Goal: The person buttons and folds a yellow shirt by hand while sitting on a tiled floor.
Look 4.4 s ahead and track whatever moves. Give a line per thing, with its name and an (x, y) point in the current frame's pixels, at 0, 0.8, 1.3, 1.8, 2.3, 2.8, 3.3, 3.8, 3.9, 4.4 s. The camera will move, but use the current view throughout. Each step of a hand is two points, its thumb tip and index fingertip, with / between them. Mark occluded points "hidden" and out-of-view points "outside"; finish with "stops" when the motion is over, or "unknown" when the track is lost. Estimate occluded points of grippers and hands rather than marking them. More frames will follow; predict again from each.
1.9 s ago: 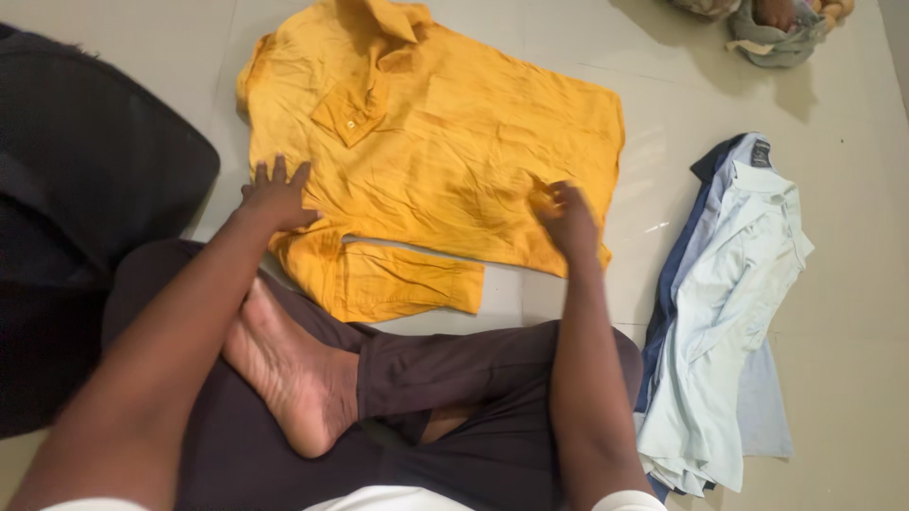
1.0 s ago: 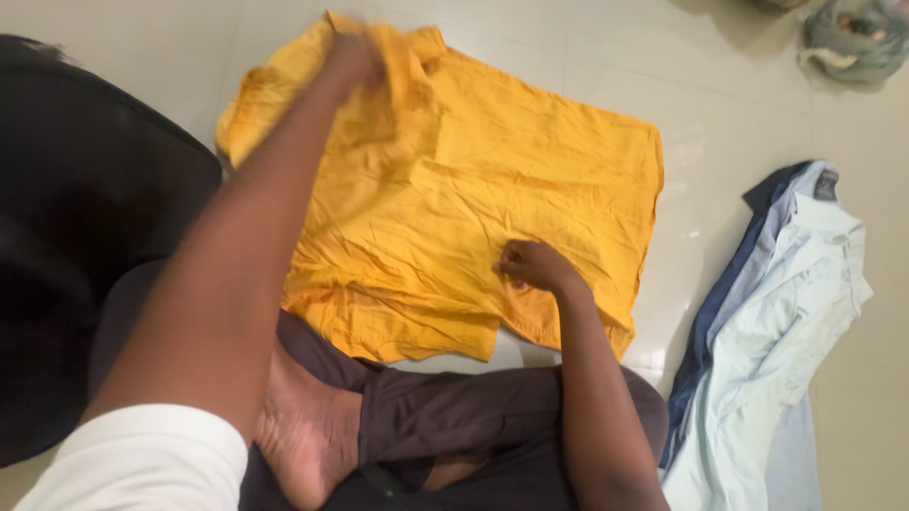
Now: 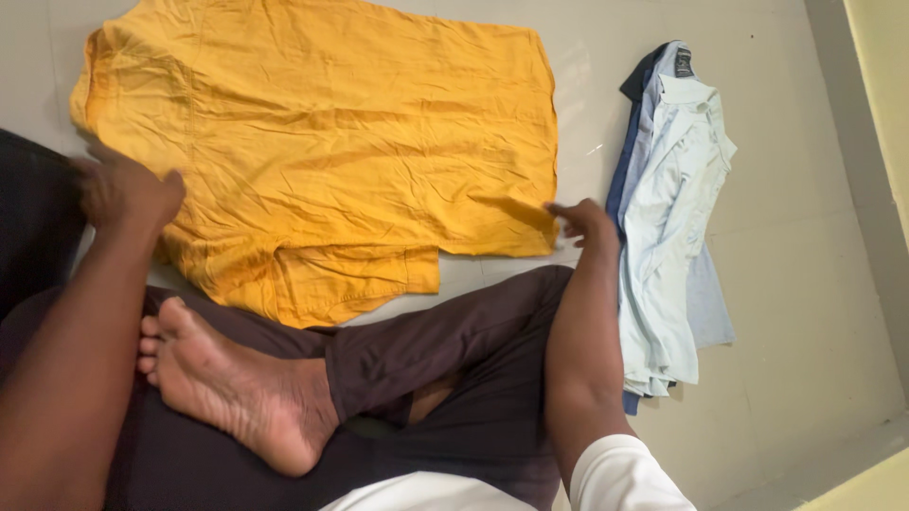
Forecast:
yellow long-sleeved shirt: (327, 135) (363, 149) (355, 136) (371, 134) (366, 141) (354, 117) (353, 121) (344, 133) (346, 128) (335, 129)
left hand: (187, 177)/(97, 153) (187, 207)/(121, 161) (195, 193)/(131, 188) (178, 179)/(201, 173) (187, 223)/(196, 215) (189, 124)/(182, 115) (196, 134)/(203, 138) (193, 142)/(187, 167) (189, 142)/(178, 170) (192, 150)/(164, 144)
right hand: (547, 207)/(568, 216) (541, 213)/(550, 197) (480, 238)/(487, 217) (514, 226)/(513, 218) (537, 240)/(533, 232) (536, 171)/(545, 153) (430, 171)/(408, 160) (549, 164)/(556, 153) (540, 167)/(554, 152) (570, 200)/(587, 185)

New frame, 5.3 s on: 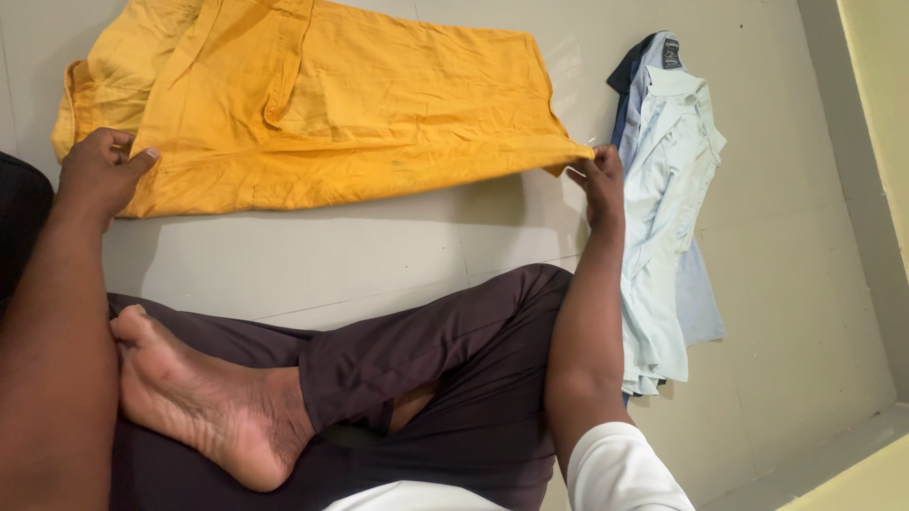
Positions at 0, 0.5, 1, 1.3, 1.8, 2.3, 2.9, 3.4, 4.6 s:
yellow long-sleeved shirt: (320, 114) (328, 108) (365, 106) (356, 115) (315, 125) (342, 122) (354, 128) hidden (347, 130)
left hand: (158, 155)/(127, 141) (151, 137)/(137, 145) (153, 130)/(138, 146) (139, 125)/(111, 121) (249, 177)/(218, 121) (239, 183)/(201, 118) (240, 115)/(213, 83) unknown
right hand: (581, 160)/(588, 158) (557, 158)/(556, 147) (555, 159)/(562, 155) (549, 158)/(559, 145) (447, 165)/(466, 127) (495, 169)/(517, 142) (434, 181)/(451, 181) (405, 158)/(418, 159) (497, 169)/(506, 137)

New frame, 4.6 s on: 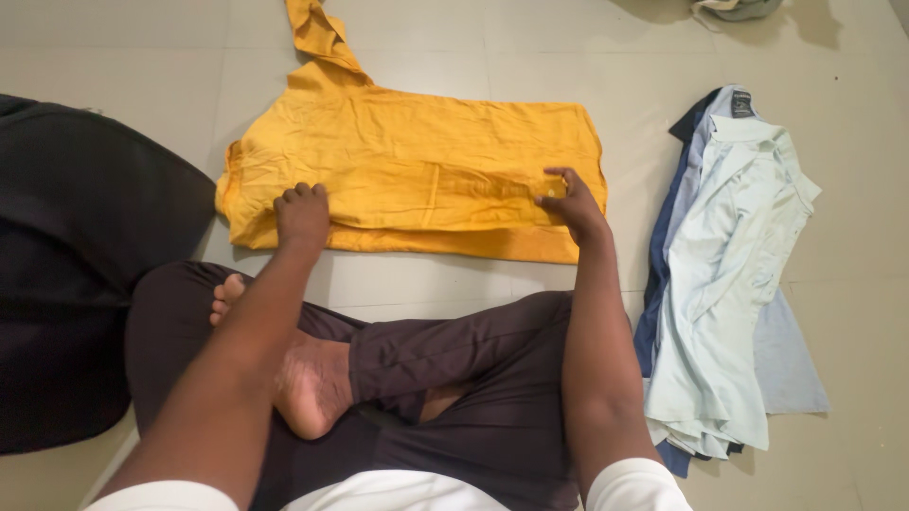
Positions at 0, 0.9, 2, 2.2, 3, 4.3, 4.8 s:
yellow long-sleeved shirt: (412, 173) (430, 170) (400, 169) (403, 170) (395, 182) (425, 215) (413, 209)
left hand: (316, 205)/(312, 191) (405, 217)/(395, 180) (367, 203)/(336, 174) (372, 213)/(341, 182) (290, 116)/(244, 98) (294, 185)/(279, 163) (286, 139)/(284, 133)
right hand: (539, 200)/(548, 172) (508, 226)/(528, 219) (494, 224)/(511, 213) (497, 236)/(513, 219) (540, 124)/(544, 124) (582, 218)/(584, 211) (593, 186)/(594, 180)

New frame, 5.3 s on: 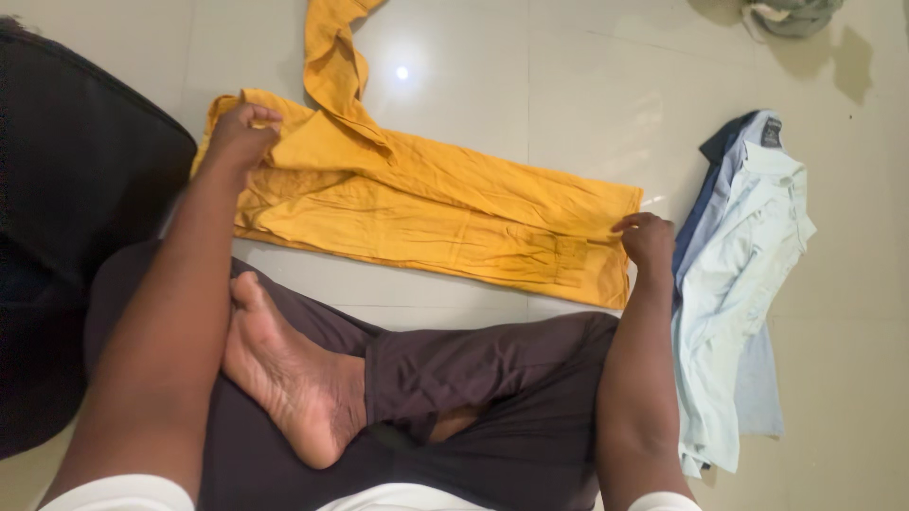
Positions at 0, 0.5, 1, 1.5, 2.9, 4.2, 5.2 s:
yellow long-sleeved shirt: (426, 206) (432, 211) (399, 209) (432, 202) (413, 202) (419, 203) (400, 198)
left hand: (282, 134)/(280, 121) (277, 126)/(249, 76) (342, 14)/(314, 7) (330, 168)/(315, 151) (277, 117)/(271, 104) (320, 127)/(297, 90) (315, 169)/(313, 147)
right hand: (627, 231)/(613, 226) (467, 220)/(475, 215) (415, 218)/(426, 211) (511, 169)/(513, 158) (633, 214)/(634, 213) (392, 342)/(356, 315) (582, 154)/(594, 136)

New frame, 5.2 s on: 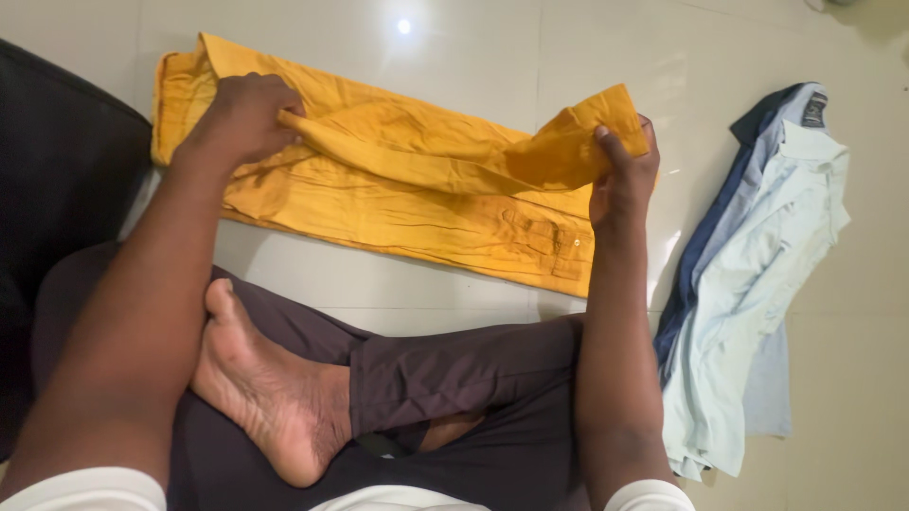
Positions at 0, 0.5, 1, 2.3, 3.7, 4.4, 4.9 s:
yellow long-sleeved shirt: (398, 173) (400, 176) (411, 183) (402, 177) (407, 169) (396, 154) (396, 154)
left hand: (301, 137)/(299, 111) (283, 101)/(274, 91) (258, 97)/(267, 88) (379, 205)/(381, 191) (357, 125)/(330, 67) (379, 150)/(359, 88) (356, 120)/(330, 60)
right hand: (608, 129)/(623, 106) (618, 196)/(614, 151) (571, 286)/(560, 262) (598, 174)/(601, 184) (507, 160)/(532, 126) (583, 151)/(610, 129) (696, 173)/(678, 172)

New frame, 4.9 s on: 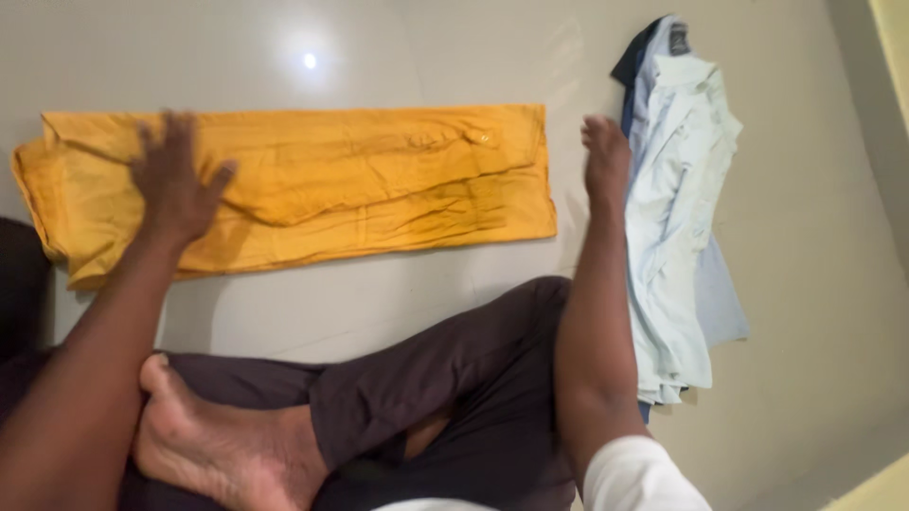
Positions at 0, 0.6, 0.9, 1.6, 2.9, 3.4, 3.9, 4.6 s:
yellow long-sleeved shirt: (291, 187) (333, 187) (320, 187) (336, 189) (286, 193) (288, 190) (295, 180) (287, 187)
left hand: (238, 165)/(192, 110) (425, 215)/(408, 166) (437, 207)/(418, 157) (433, 190)/(414, 155) (339, 155)/(370, 151) (336, 147)/(342, 139) (350, 210)/(317, 172) (328, 175)/(326, 171)
right hand: (597, 125)/(584, 128) (537, 160)/(571, 167) (526, 151)/(541, 151) (556, 149)/(566, 133) (418, 151)/(426, 116) (418, 145)/(424, 111) (466, 138)/(473, 141) (380, 197)/(379, 185)

